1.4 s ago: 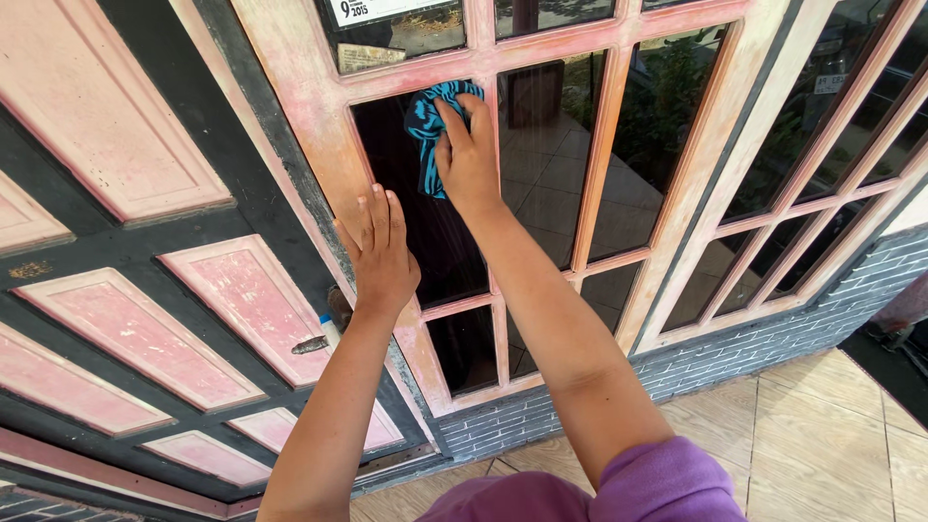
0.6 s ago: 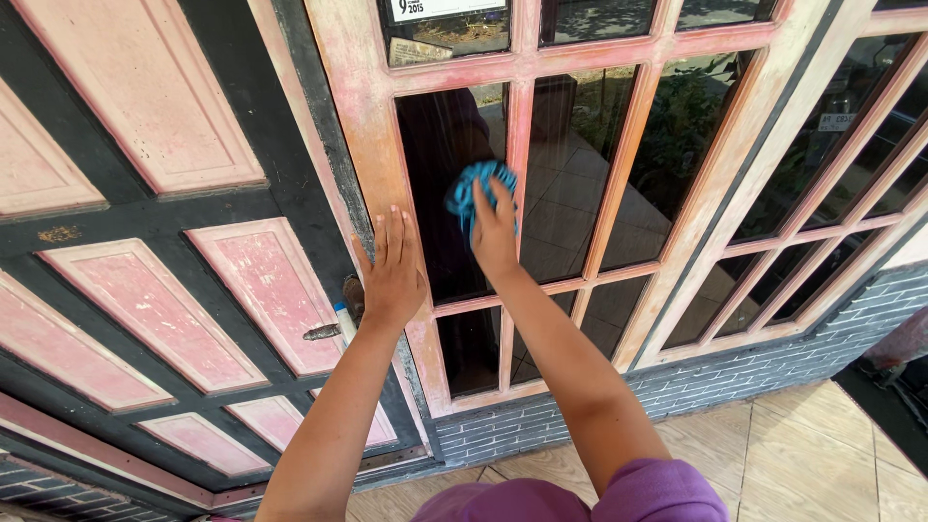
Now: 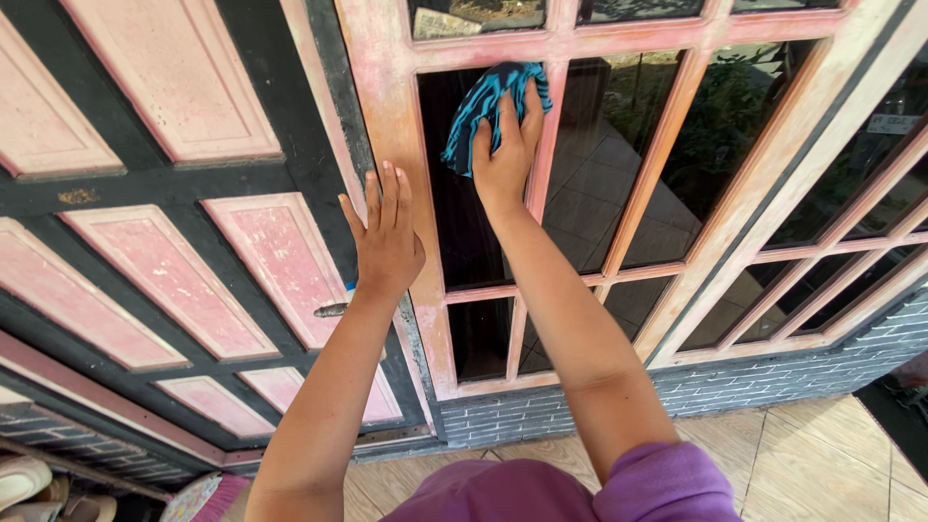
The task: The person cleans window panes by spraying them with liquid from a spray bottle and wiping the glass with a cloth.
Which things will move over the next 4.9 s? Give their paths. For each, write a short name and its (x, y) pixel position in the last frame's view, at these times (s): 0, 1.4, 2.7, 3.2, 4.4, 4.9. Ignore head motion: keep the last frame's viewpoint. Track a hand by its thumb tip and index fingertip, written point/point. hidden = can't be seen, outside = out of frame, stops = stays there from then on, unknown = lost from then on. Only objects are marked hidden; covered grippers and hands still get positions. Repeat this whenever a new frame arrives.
blue and black patterned cloth: (490, 107) (493, 133) (414, 332) (337, 381) (277, 417) (380, 365)
clear spray bottle with white and blue nozzle: (352, 293) (352, 293) (352, 293) (352, 293) (359, 339) (497, 354)
left hand: (400, 232)/(398, 173) (424, 255)/(424, 203) (423, 339)/(385, 318) (316, 371)/(318, 365) (253, 405)/(255, 404) (346, 330)/(355, 331)
right hand: (487, 121)/(506, 84) (493, 171)/(481, 126) (434, 351)/(426, 322) (388, 351)/(394, 322) (368, 329)/(380, 293) (488, 328)/(493, 308)

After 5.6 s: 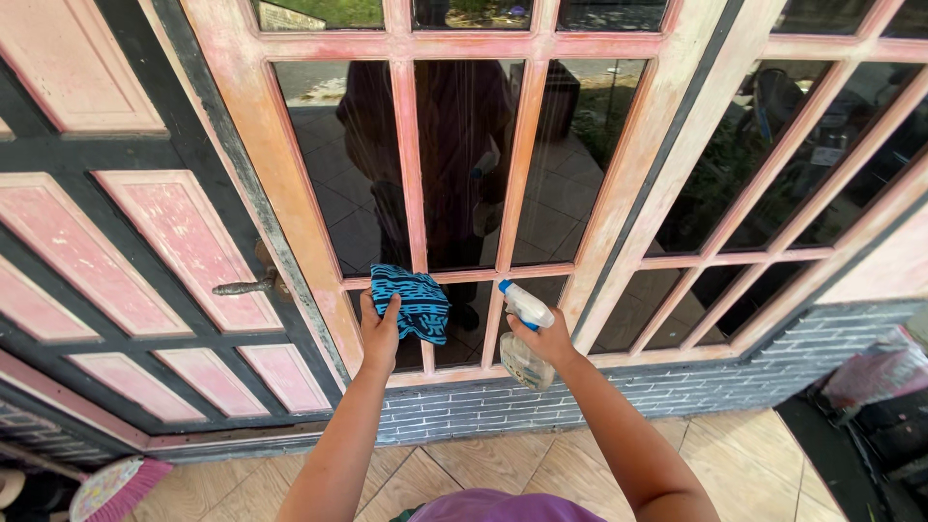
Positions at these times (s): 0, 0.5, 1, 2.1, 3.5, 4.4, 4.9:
blue and black patterned cloth: (412, 302) (385, 294) (395, 269) (424, 309) (207, 340) (232, 333) (319, 318)
clear spray bottle with white and blue nozzle: (526, 338) (537, 250) (529, 254) (501, 329) (261, 302) stops
left hand: (398, 296)/(389, 290) (358, 292)/(357, 277) (368, 264)/(368, 247) (410, 300)/(407, 290) (181, 330)/(191, 321) (211, 320)/(221, 314) (305, 304)/(316, 293)
right hand: (511, 320)/(511, 303) (530, 219)/(535, 196) (522, 221)/(529, 209) (486, 307)/(494, 302) (259, 280)/(274, 258) (283, 311)/(285, 289) (319, 321)/(326, 293)

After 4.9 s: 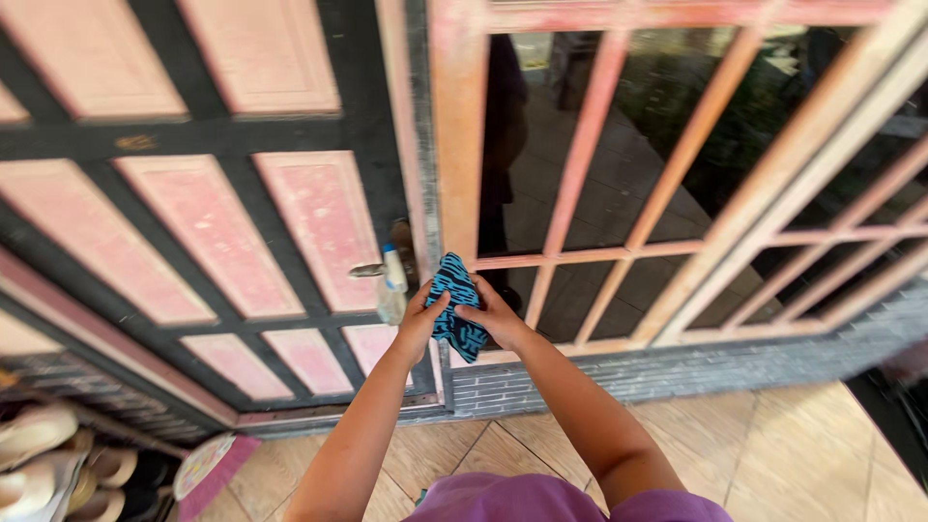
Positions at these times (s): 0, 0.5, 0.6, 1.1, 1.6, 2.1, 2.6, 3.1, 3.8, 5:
blue and black patterned cloth: (457, 306) (614, 257) (614, 250) (583, 233) (612, 184) (658, 90) (619, 78) (670, 69) (621, 73) (617, 108)
left hand: (444, 293)/(447, 280) (540, 276)/(538, 244) (544, 274)/(545, 244) (552, 241)/(543, 207) (560, 183)/(556, 145) (568, 148)/(575, 103) (563, 148)/(572, 106) (568, 151)/(571, 109) (554, 156)/(561, 113) (556, 203)/(560, 163)
right hand: (461, 309)/(460, 280) (619, 259)/(638, 250) (619, 250)/(640, 243) (572, 244)/(575, 226) (610, 197)/(616, 169) (656, 103)/(681, 55) (611, 91)/(617, 42) (680, 87)/(684, 37) (614, 79)/(621, 36) (614, 111)/(628, 81)

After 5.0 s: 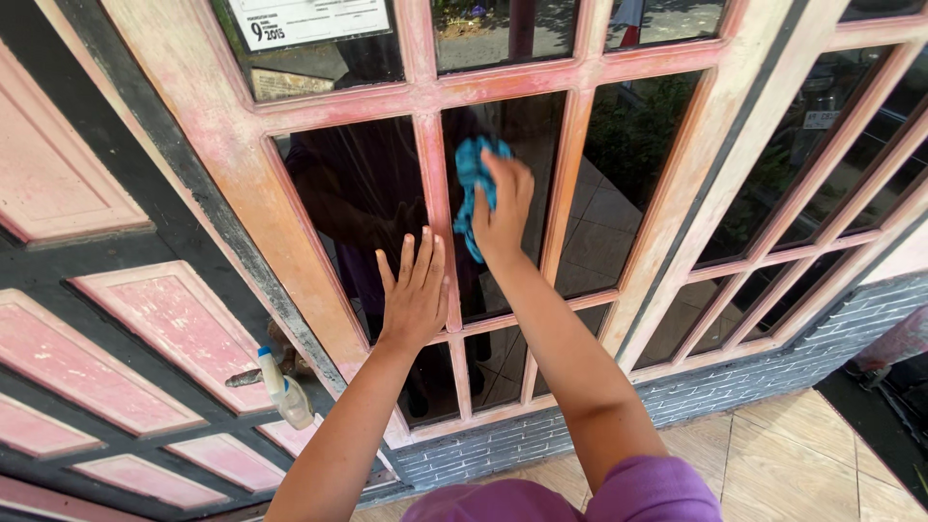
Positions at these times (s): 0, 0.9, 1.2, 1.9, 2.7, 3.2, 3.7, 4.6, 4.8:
blue and black patterned cloth: (480, 183) (531, 189) (514, 291) (482, 172) (516, 279) (522, 341) (501, 400) (506, 344) (502, 347)
left hand: (443, 280)/(438, 240) (461, 279)/(455, 242) (457, 304)/(453, 268) (436, 291)/(432, 252) (449, 338)/(449, 302) (455, 378)/(464, 343) (452, 402)/(462, 365) (458, 404)/(468, 366) (459, 404)/(468, 364)
right hand: (480, 184)/(482, 157) (535, 201)/(542, 171) (517, 303)/(519, 285) (485, 181)/(477, 149) (526, 286)/(519, 263) (535, 343)/(544, 323) (509, 395)/(526, 392) (503, 348)/(527, 326) (505, 353)/(523, 326)

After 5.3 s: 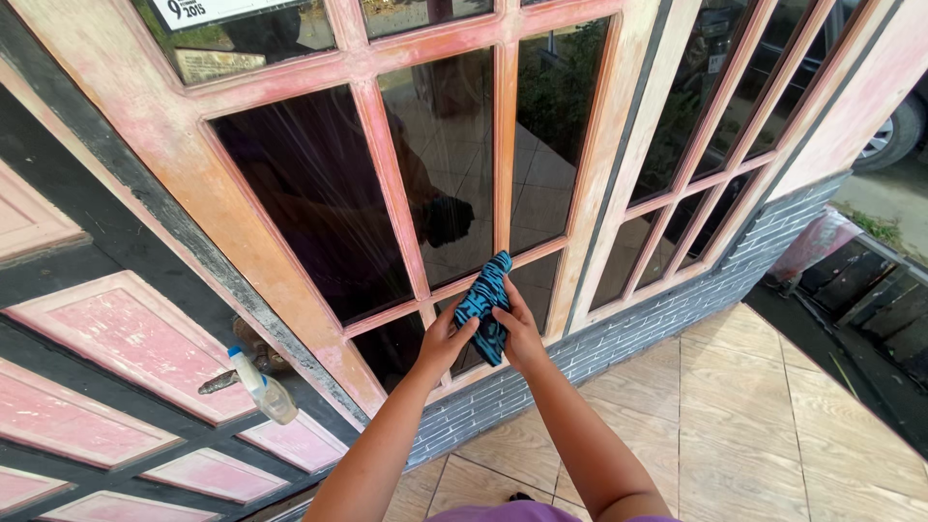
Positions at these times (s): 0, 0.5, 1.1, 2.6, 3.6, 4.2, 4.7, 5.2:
blue and black patterned cloth: (486, 303) (475, 297) (473, 137) (425, 167) (419, 100) (423, 110) (442, 203) (461, 101)
left hand: (474, 319)/(461, 295) (466, 267)/(471, 263) (412, 213)/(396, 189) (372, 206)/(340, 170) (389, 198)/(376, 139) stops
right hand: (495, 310)/(501, 277) (491, 312)/(496, 258) (500, 150)/(494, 117) (425, 186)/(410, 160) (425, 125)/(404, 89) (434, 135)/(415, 98) (443, 219)/(431, 198) (464, 129)/(456, 88)

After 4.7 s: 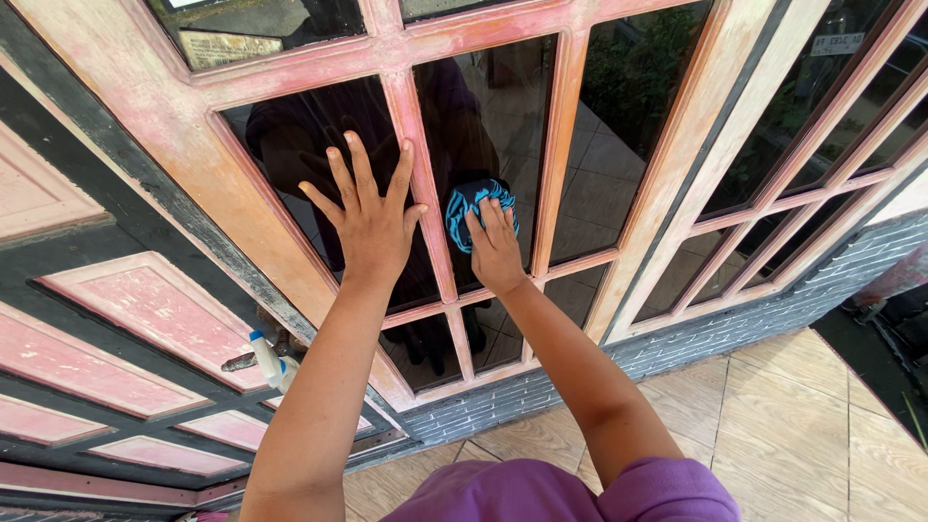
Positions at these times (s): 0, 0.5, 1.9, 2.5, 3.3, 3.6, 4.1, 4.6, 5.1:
blue and black patterned cloth: (480, 213) (514, 107) (480, 219) (456, 126) (508, 108) (509, 178) (487, 207) (482, 163) (496, 260)
right hand: (479, 231)/(468, 208) (514, 138)/(509, 92) (471, 244)/(457, 212) (454, 162)/(443, 104) (496, 124)/(532, 69) (496, 208)/(505, 169) (470, 225)/(468, 193) (464, 190)/(468, 144) (484, 277)/(485, 254)

